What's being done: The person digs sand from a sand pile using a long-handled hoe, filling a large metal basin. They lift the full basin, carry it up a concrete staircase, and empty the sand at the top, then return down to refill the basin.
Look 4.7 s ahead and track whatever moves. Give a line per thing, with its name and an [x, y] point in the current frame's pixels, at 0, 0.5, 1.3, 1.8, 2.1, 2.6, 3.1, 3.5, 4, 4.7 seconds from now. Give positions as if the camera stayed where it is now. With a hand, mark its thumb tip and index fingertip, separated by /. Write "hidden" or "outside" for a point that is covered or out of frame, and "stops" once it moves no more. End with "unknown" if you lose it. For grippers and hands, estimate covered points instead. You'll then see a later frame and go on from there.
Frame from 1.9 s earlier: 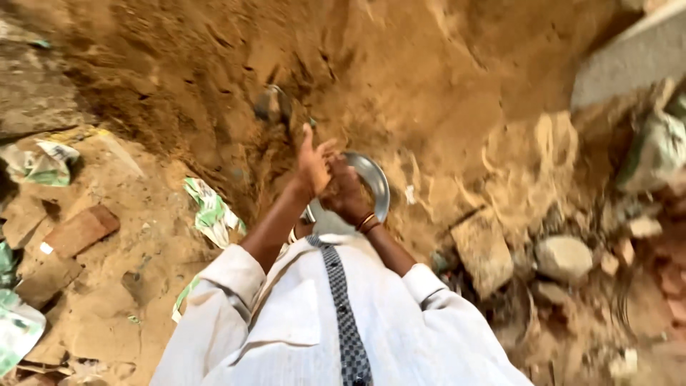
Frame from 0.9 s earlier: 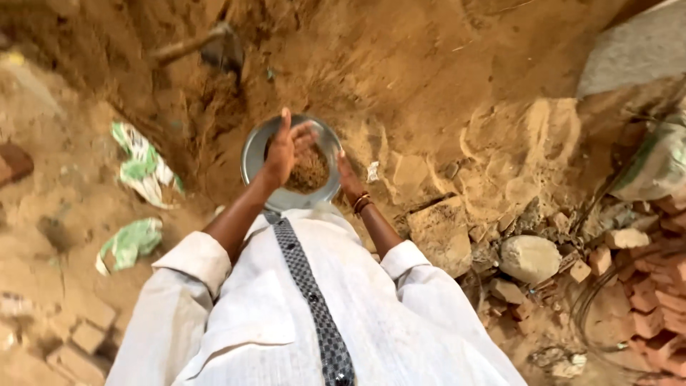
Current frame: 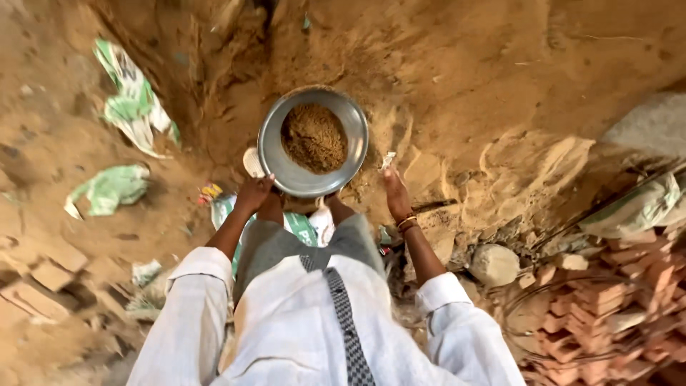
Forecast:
metal basin of sand: [313, 143] [306, 128] [310, 137] [312, 136] [313, 136] [315, 132] [318, 146] [315, 188] [282, 156] [261, 150]
left hand: [274, 175]/[270, 181] [270, 158]/[254, 157] [277, 157]/[249, 154] [284, 161]/[252, 153] [286, 161]/[251, 154] [271, 159]/[258, 165] [257, 161]/[252, 170] [209, 185]/[211, 186] [148, 142]/[125, 128] [149, 125]/[130, 129]
right hand: [387, 171]/[388, 164] [339, 109]/[355, 93] [292, 125]/[287, 95] [306, 127]/[307, 101] [372, 108]/[369, 115] [357, 96]/[362, 101] [376, 107]/[383, 117] [416, 139]/[423, 147] [404, 125]/[413, 136] [373, 111]/[383, 138]

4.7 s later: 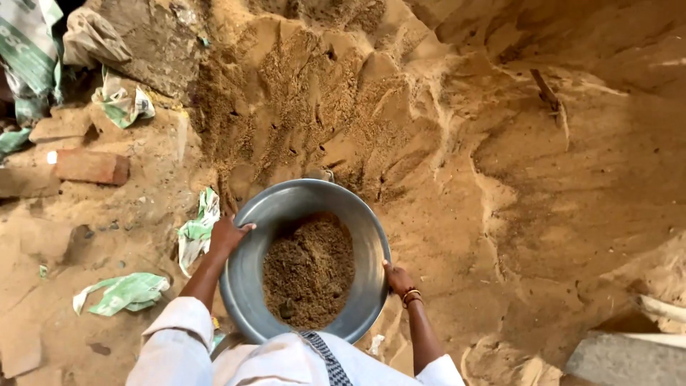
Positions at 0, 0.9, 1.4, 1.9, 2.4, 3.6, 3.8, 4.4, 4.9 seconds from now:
metal basin of sand: [307, 264] [274, 244] [190, 235] [29, 280] outside outside outside hidden hidden
left hand: [257, 225]/[238, 226] [192, 240]/[173, 244] [90, 291]/[87, 304] outside outside outside outside unknown
right hand: [384, 257]/[386, 280] [292, 162]/[309, 164] [151, 143]/[175, 130] outside outside unknown

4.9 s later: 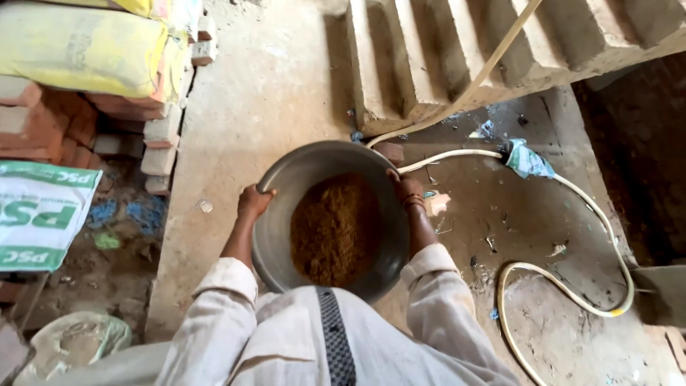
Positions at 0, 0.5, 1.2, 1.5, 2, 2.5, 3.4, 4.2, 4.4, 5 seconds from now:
metal basin of sand: [331, 223] [332, 160] [353, 80] [367, 59] [408, 22] [433, 2] outside outside outside outside
left hand: [275, 192]/[265, 192] [288, 118]/[276, 128] [315, 40]/[305, 50] [336, 23]/[325, 31] outside outside outside outside outside outside
right hand: [386, 170]/[395, 181] [390, 115]/[397, 129] [402, 44]/[406, 60] [418, 27]/[422, 45] [467, 5]/[468, 27] outside/[491, 12] outside/[526, 0] outside outside outside

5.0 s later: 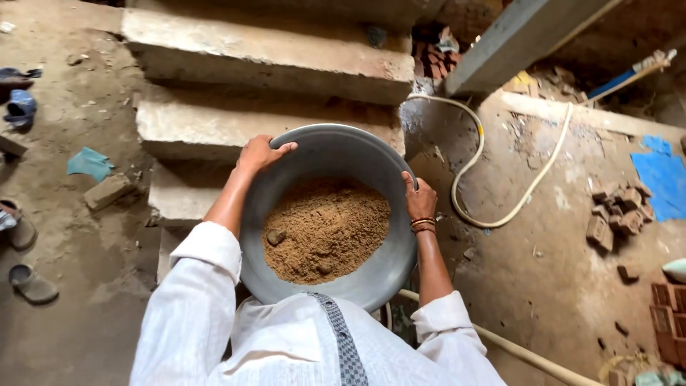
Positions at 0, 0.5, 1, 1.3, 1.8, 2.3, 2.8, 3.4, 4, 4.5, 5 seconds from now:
metal basin of sand: [327, 220] [342, 179] [325, 117] [308, 103] [279, 38] outside outside outside outside outside outside
left hand: [296, 148]/[279, 151] [310, 112]/[293, 108] [260, 56]/[238, 58] [230, 50]/[214, 59] outside/[186, 11] outside outside outside outside outside outside
right hand: [405, 172]/[412, 190] [408, 151]/[408, 158] [388, 71]/[388, 88] [360, 51]/[365, 72] outside/[345, 23] outside outside outside outside outside outside

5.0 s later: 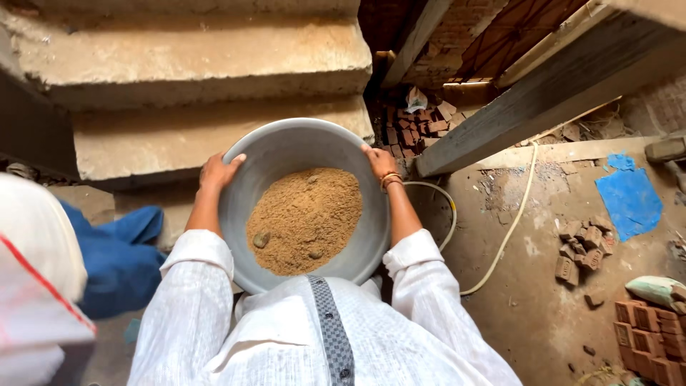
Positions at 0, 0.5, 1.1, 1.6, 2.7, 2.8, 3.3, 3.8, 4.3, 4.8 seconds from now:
metal basin of sand: [304, 209] [301, 159] [281, 107] [271, 30] outside outside outside outside stops
left hand: [245, 155]/[229, 153] [230, 93]/[211, 92] [205, 50]/[190, 58] [165, 51]/[179, 70] outside outside outside outside outside outside
right hand: [362, 143]/[366, 161] [366, 94]/[371, 112] [345, 34]/[354, 59] outside outside outside outside outside outside [416, 45]/[422, 66]

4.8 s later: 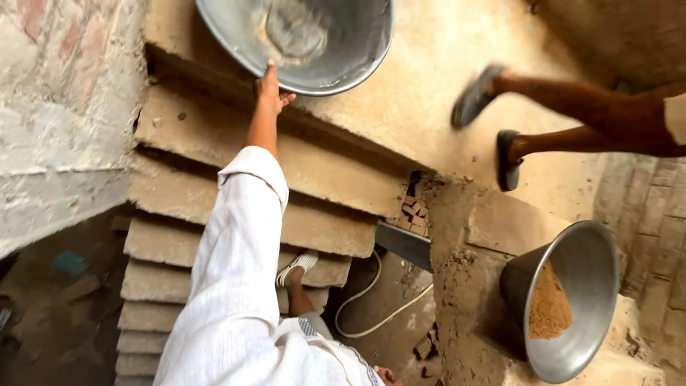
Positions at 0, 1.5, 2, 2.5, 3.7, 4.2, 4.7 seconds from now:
empty cement-stained metal basin: [295, 30] [240, 262] [214, 280] [157, 347] outside outside outside
left hand: [271, 58]/[277, 72] [148, 351]/[124, 344] [121, 379]/[109, 378] outside outside outside outside
right hand: [372, 371]/[370, 374] [122, 213]/[128, 170] [58, 286]/[64, 240] outside outside outside outside

